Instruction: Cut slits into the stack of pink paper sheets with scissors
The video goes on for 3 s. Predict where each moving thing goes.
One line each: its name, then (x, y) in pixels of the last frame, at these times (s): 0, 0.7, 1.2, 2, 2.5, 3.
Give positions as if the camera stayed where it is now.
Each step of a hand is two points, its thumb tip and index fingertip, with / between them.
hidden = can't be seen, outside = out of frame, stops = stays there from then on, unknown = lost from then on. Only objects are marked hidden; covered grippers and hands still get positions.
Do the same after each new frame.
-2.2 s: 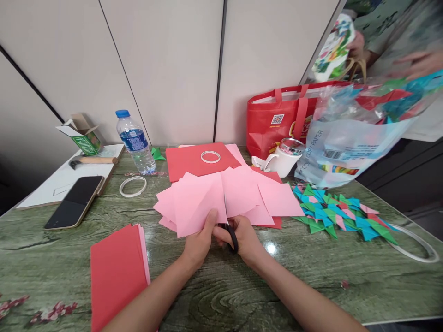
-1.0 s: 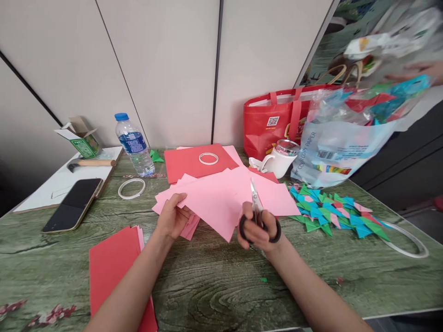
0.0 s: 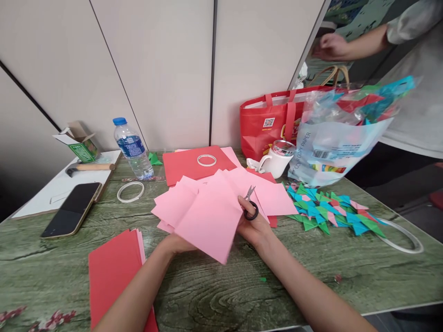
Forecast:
black-handled scissors: (248, 204) (227, 223) (217, 234) (219, 230) stops
creased pink paper sheet: (210, 217) (190, 187) (185, 189) (193, 195) stops
right hand: (237, 198)/(237, 199) (213, 226)/(213, 217) (207, 250)/(204, 237) (208, 248)/(206, 228) (207, 246)/(205, 227) (209, 251)/(205, 227)

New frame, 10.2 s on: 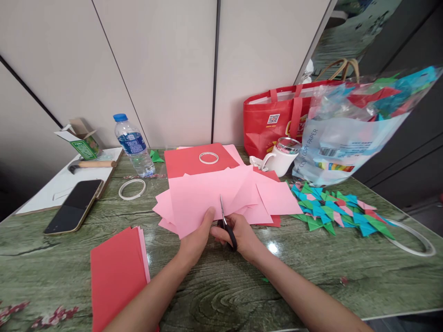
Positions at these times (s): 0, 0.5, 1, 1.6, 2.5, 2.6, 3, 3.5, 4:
black-handled scissors: (226, 226) (225, 226) (237, 211) (241, 211) (245, 210) (240, 213) (241, 211) (238, 213) (246, 205)
creased pink paper sheet: (206, 197) (206, 197) (216, 190) (227, 182) (251, 187) stops
creased pink paper sheet: hidden hidden hidden (184, 191) (185, 193) (189, 195) (210, 199) (211, 216) (201, 193)
right hand: (209, 233)/(217, 233) (209, 232)/(215, 230) (224, 208)/(223, 210) (229, 205)/(231, 210) (235, 202)/(232, 204) (228, 206)/(227, 205) (230, 204)/(229, 200) (225, 213)/(224, 205) (232, 203)/(232, 195)

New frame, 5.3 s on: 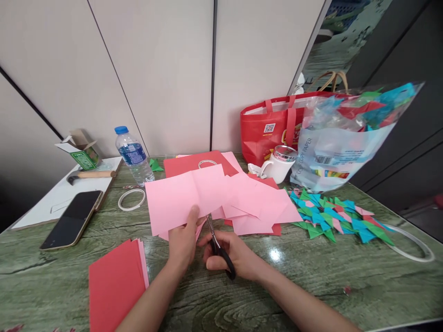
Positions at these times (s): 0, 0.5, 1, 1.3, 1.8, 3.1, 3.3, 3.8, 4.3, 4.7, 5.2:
black-handled scissors: (217, 247) (216, 245) (217, 246) (220, 245) (220, 245) (220, 245) (220, 245) (220, 245) (220, 243) (223, 241) (223, 240)
creased pink paper sheet: (187, 197) (190, 200) (190, 203) (195, 205) (195, 206) (195, 205) (195, 206) (195, 205) (195, 206) (202, 210) (202, 210)
left hand: (197, 208)/(199, 206) (198, 215)/(198, 211) (200, 215)/(200, 215) (204, 215)/(201, 213) (206, 215)/(202, 213) (203, 216)/(201, 215) (204, 216)/(204, 219) (203, 216)/(202, 216) (199, 214)/(195, 214) (204, 218)/(198, 213) (204, 218)/(201, 215)
right hand: (207, 268)/(200, 250) (208, 271)/(201, 251) (209, 275)/(203, 251) (209, 264)/(205, 247) (209, 271)/(205, 246) (205, 264)/(208, 249) (205, 263)/(209, 250) (205, 262)/(210, 253) (205, 259)/(208, 246) (206, 256)/(211, 240) (206, 254)/(212, 242)

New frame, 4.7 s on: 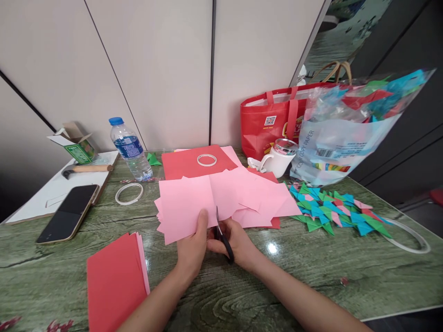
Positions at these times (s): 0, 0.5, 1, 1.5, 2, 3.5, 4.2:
left hand: (202, 211)/(196, 206) (202, 211)/(198, 208) (202, 212)/(203, 215) (202, 211)/(203, 214) (206, 214)/(198, 208) (205, 214)/(203, 211) (207, 214)/(210, 218)
right hand: (204, 249)/(209, 234) (203, 248)/(210, 235) (204, 246)/(210, 235) (205, 244)/(212, 234) (206, 244)/(208, 229) (207, 238)/(215, 238) (207, 236)/(214, 237)

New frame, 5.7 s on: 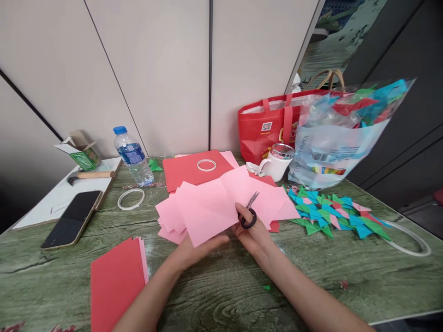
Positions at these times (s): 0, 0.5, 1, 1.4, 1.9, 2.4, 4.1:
black-handled scissors: (248, 211) (230, 226) (215, 244) (219, 241) stops
creased pink paper sheet: (213, 206) (187, 197) (189, 201) (191, 205) stops
left hand: (223, 237)/(221, 220) (195, 201)/(193, 197) unknown
right hand: (235, 205)/(235, 202) (215, 228)/(216, 223) (206, 270)/(200, 246) (209, 261)/(205, 238) (209, 263)/(204, 240) (209, 259)/(204, 239) (205, 256)/(209, 246)

